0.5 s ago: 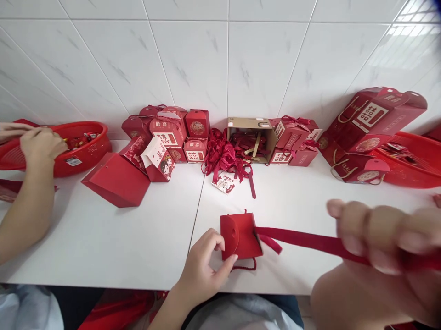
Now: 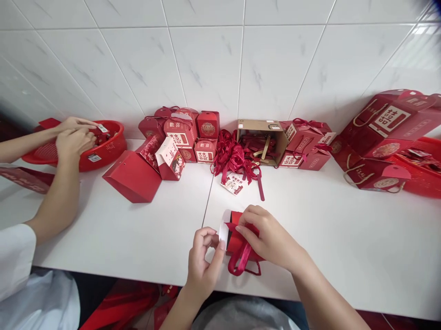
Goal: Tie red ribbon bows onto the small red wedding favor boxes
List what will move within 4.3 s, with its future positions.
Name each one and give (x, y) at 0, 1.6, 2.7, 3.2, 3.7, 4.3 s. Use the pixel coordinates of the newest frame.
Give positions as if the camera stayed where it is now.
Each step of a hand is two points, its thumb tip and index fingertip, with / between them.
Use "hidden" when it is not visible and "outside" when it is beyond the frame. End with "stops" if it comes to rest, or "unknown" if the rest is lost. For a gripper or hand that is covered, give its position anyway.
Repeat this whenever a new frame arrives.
small red favor box with cord handles: (244, 240) (249, 232) stops
red satin ribbon: (240, 255) (248, 232) (248, 225) (252, 223) (251, 221) (261, 197)
left hand: (220, 241)/(216, 236) (228, 224)/(218, 237) (207, 228)/(204, 230) (179, 214)/(184, 231) (230, 186)/(239, 183) (264, 198)/(269, 201)
right hand: (240, 224)/(245, 236) (276, 230)/(284, 242) (297, 221)/(290, 223) (329, 214)/(319, 210) (294, 185)/(287, 183) (268, 203)/(257, 200)

